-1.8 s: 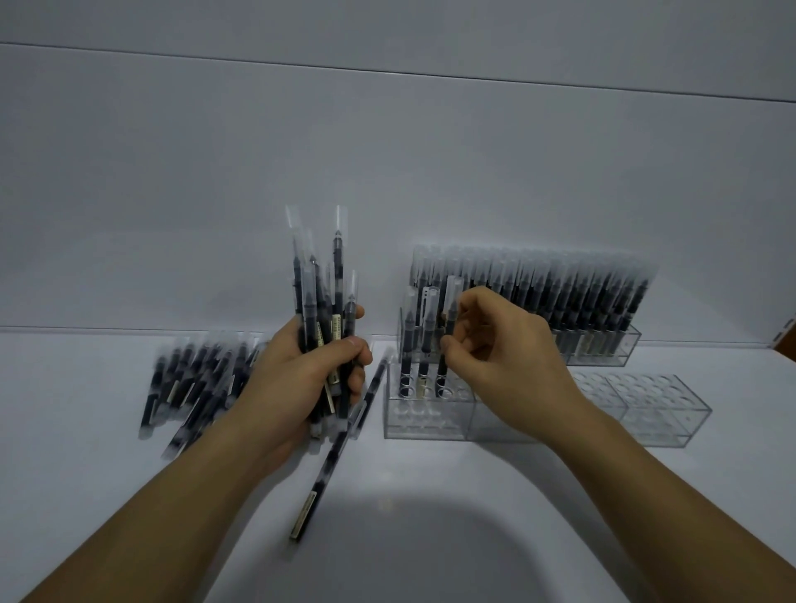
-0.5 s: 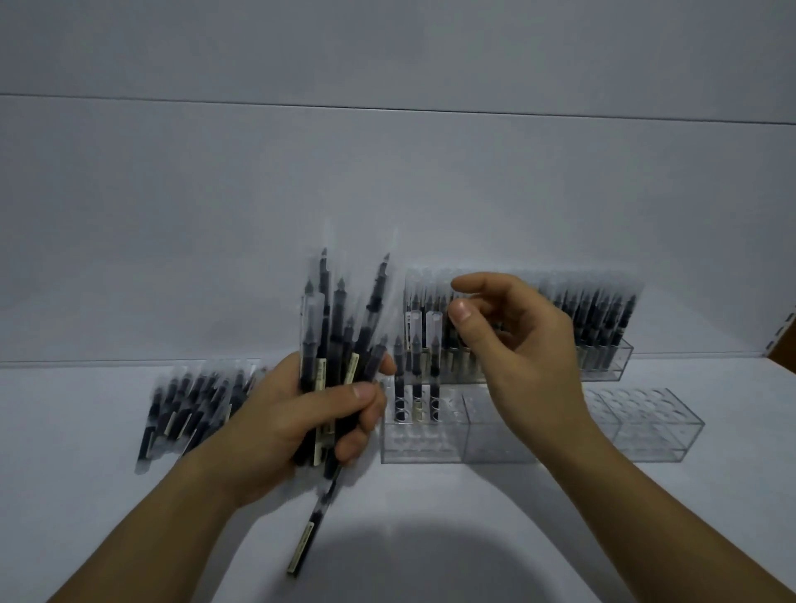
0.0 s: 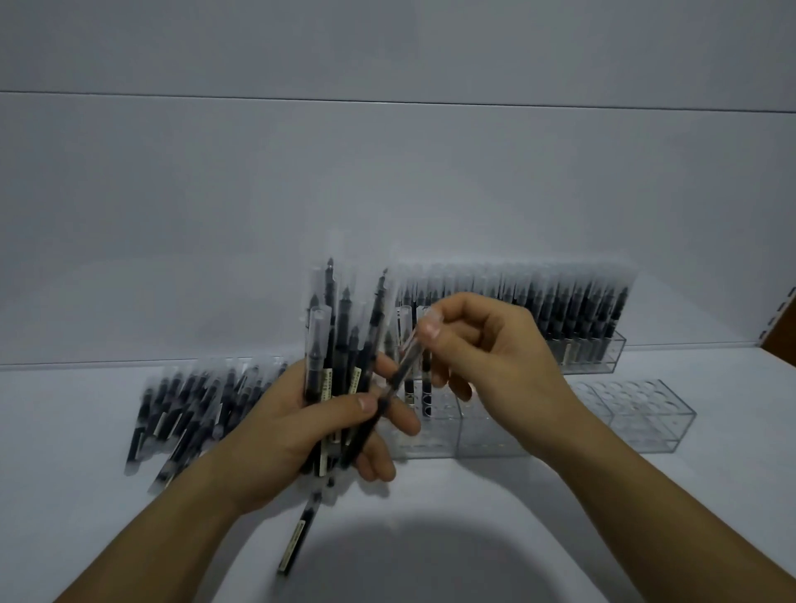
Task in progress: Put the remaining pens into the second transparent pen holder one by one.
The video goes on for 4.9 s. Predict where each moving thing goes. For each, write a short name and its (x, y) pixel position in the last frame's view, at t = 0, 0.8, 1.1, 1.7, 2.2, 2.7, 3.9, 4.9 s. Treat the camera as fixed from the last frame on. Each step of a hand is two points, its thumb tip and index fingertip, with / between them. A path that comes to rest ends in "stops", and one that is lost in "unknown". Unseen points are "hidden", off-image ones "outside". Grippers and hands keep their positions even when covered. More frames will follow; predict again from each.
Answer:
bunch of black pens: (338, 363) (319, 349) (321, 350) (341, 366) (362, 374) (314, 351) (305, 362) (335, 357)
black pen with clear cap: (388, 392) (470, 337) (451, 360) (447, 368) stops
black pen with clear cap: hidden hidden hidden hidden (416, 346) (471, 311) (391, 361) hidden
left hand: (384, 399)/(400, 380) (362, 374)/(366, 356) (363, 380)/(367, 361) (376, 397)/(400, 385) (393, 424)/(415, 415) (352, 367)/(364, 362) (342, 346)/(355, 342) (384, 388)/(375, 366)
right hand: (424, 328)/(424, 335) (478, 287)/(484, 284) (443, 324)/(450, 310) (470, 289)/(470, 287) (433, 318)/(426, 305) (503, 265)/(502, 266) (373, 333)/(394, 297) (424, 326)/(431, 310)

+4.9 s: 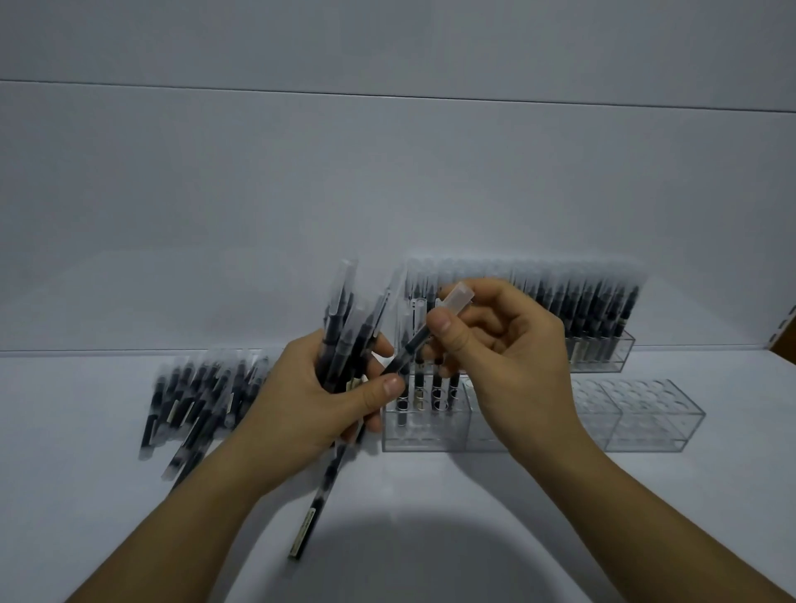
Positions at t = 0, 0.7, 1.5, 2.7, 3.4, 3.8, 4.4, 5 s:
bunch of black pens: (348, 348) (324, 341) (310, 338) (329, 342) (332, 345) (327, 350) (311, 339) (318, 341)
black pen with clear cap: (415, 344) (469, 321) (424, 351) (422, 363) stops
black pen with clear cap: hidden hidden hidden (412, 330) (471, 312) (491, 324) (448, 355) (442, 355)
left hand: (396, 379)/(387, 358) (357, 342)/(367, 333) (347, 332)/(358, 328) (382, 357)/(380, 354) (365, 349)/(377, 352) (363, 346)/(356, 371) (341, 329)/(353, 331) (349, 332)/(364, 333)
right hand: (437, 318)/(445, 304) (489, 291)/(502, 256) (433, 323)/(429, 288) (446, 306)/(460, 282) (514, 266)/(498, 259) (499, 276)/(520, 277) (422, 312)/(451, 287) (420, 320)/(446, 297)

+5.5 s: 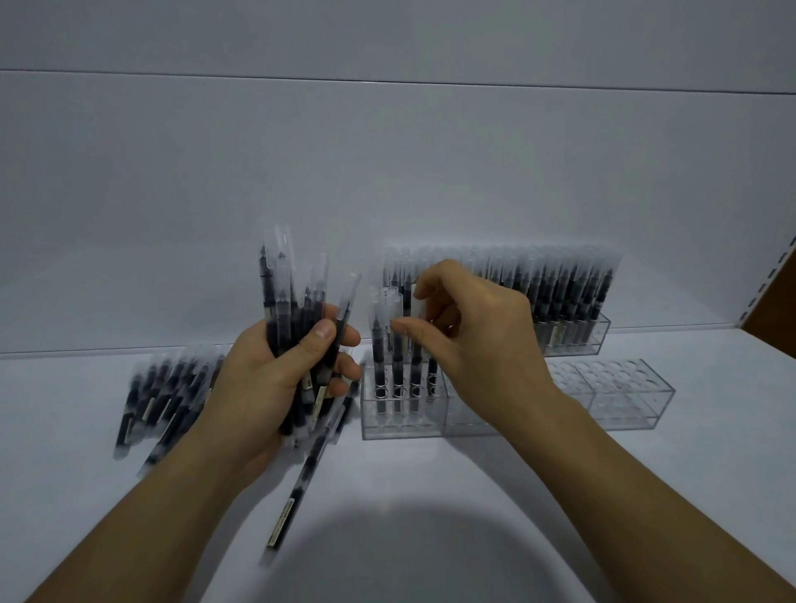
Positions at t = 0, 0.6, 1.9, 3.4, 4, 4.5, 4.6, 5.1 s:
bunch of black pens: (296, 333) (321, 334) (301, 340) (322, 337) (273, 331) (274, 340) (273, 338) (279, 332)
black pen with clear cap: hidden (363, 359) (444, 335) (427, 357) stops
black pen with clear cap: hidden hidden hidden (377, 349) (420, 318) (399, 337) (389, 343) (374, 360)
left hand: (327, 324)/(346, 328) (362, 346)/(367, 342) (330, 333)/(348, 298) (369, 354)/(381, 340) (300, 312)/(301, 327) (297, 317)/(301, 317) (295, 313)/(305, 312) (300, 312)/(320, 312)
right hand: (394, 319)/(421, 299) (385, 336)/(402, 301) (428, 303)/(452, 272) (412, 311)/(424, 281) (449, 282)/(474, 262) (415, 294)/(431, 269) (397, 302)/(409, 275) (367, 328)/(380, 296)

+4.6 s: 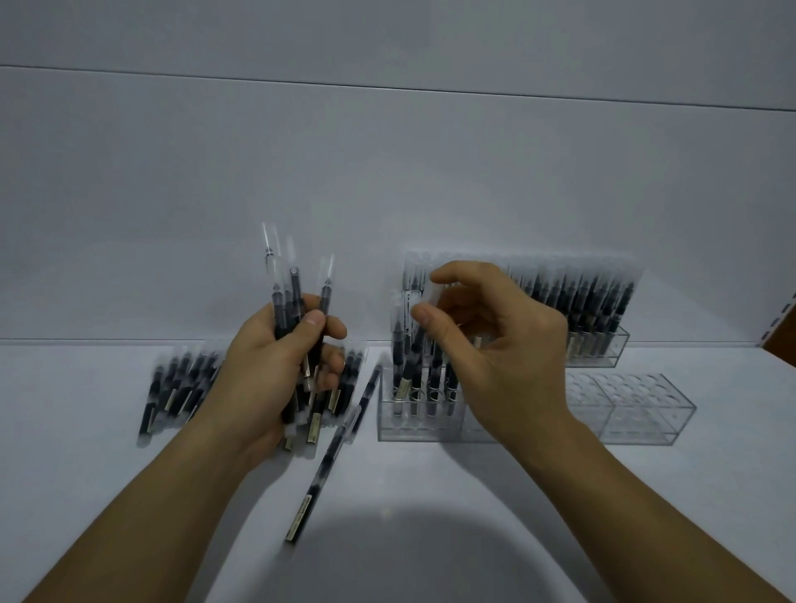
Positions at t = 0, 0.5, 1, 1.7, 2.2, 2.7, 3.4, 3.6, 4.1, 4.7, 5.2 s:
bunch of black pens: (297, 336) (303, 330) (338, 332) (324, 332) (312, 330) (299, 324) (306, 326) (314, 329) (342, 337) (342, 337) (343, 345)
black pen with clear cap: (415, 346) (398, 361) (404, 369) stops
black pen with clear cap: hidden hidden (383, 344) (421, 327) (465, 319) (430, 342) (420, 369) stops
black pen with clear cap: hidden hidden hidden hidden (352, 303) (354, 305) (366, 308) (378, 312) (410, 334) (457, 313) (490, 324)
left hand: (319, 312)/(329, 312) (324, 312)/(344, 313) (375, 334)/(380, 336) (352, 326)/(378, 317) (350, 314)/(370, 294) (345, 311)/(359, 304) (353, 315)/(368, 312) (361, 325)/(381, 317) (385, 352)/(398, 341) (377, 337)/(403, 342) (357, 340)/(373, 352)
right hand: (421, 306)/(435, 280) (391, 330)/(404, 299) (430, 318)/(443, 287) (467, 297)/(467, 264) (497, 273)/(511, 254) (442, 311)/(439, 278) (425, 332)/(424, 308) (440, 316)/(446, 294) (445, 301)/(472, 265) (507, 274)/(515, 250) (517, 272)/(510, 250)

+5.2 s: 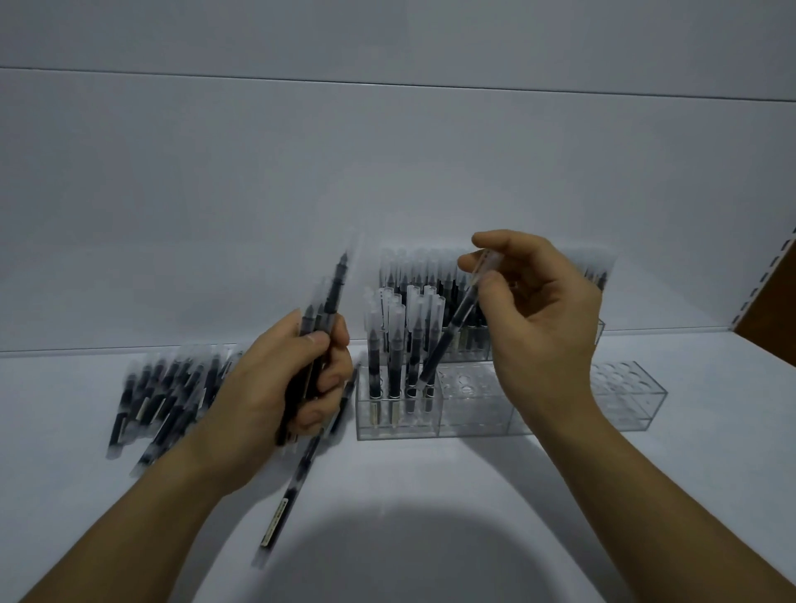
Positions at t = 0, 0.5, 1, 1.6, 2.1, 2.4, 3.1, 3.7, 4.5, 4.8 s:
bunch of black pens: (312, 346) (287, 339) (288, 343) (300, 345) (307, 354) (315, 360) (310, 343) (313, 348) hidden hidden
black pen with clear cap: (458, 318) (431, 335) (412, 358) (412, 369) stops
black pen with clear cap: (327, 317) (342, 301) (352, 308) (373, 321) (386, 336) (403, 330) (458, 326) (432, 362) (430, 368) (430, 368)
black pen with clear cap: hidden hidden hidden hidden hidden hidden (333, 330) (341, 331) (411, 339) (497, 314)
black pen with clear cap: hidden hidden hidden hidden hidden hidden (294, 336) (302, 341) (317, 340) (344, 350)
left hand: (327, 339)/(344, 351) (330, 325)/(358, 322) (339, 331)/(361, 322) (357, 354)/(373, 341) (372, 368)/(381, 347) (384, 367)/(377, 359) (320, 326)/(330, 320) (338, 337)/(348, 327) (341, 324)/(377, 345) (352, 347)/(365, 367)
right hand: (486, 266)/(478, 243) (448, 292)/(446, 270) (429, 310)/(419, 280) (441, 293)/(446, 262) (437, 297)/(443, 262) (445, 283)/(451, 252) (468, 282)/(478, 249) (436, 321)/(435, 300) (453, 286)/(467, 266) (528, 258)/(536, 237)

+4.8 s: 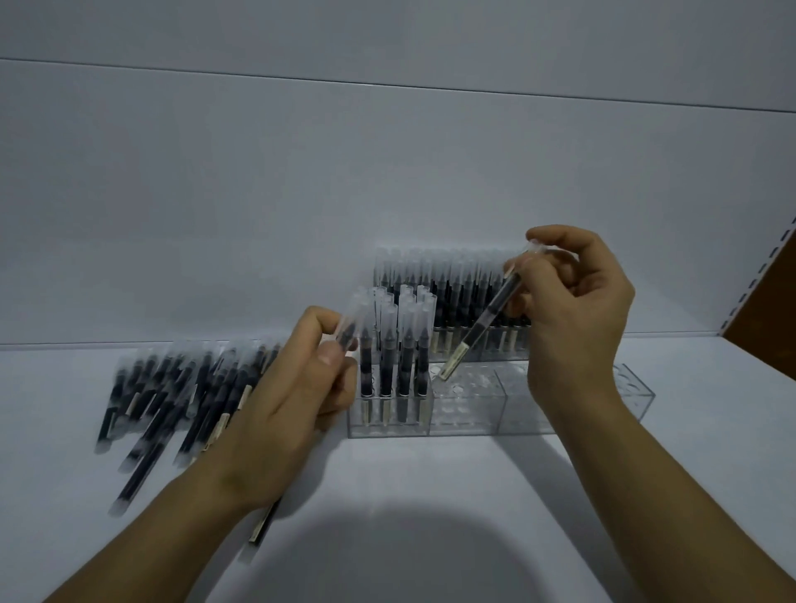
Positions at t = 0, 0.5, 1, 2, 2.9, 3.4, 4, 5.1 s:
black pen with clear cap: (489, 315) (476, 308) (444, 334) (432, 342) (432, 342) (432, 342) (432, 342) hidden
black pen with clear cap: (336, 348) (369, 365) (371, 358) (393, 332) (495, 299) (451, 328) (444, 340) hidden
left hand: (343, 345)/(357, 365) (371, 378)/(381, 360) (354, 375)/(387, 348) (367, 367)/(372, 338) (378, 395)/(388, 358) (364, 391)/(375, 351) (342, 396)/(376, 348) (220, 383)/(157, 379)
right hand: (520, 260)/(528, 239) (499, 261)/(508, 240) (445, 301)/(445, 278) (434, 299)/(438, 293) (519, 268)/(513, 232) (466, 299)/(456, 270) (445, 317)/(441, 283) (351, 399)/(339, 403)

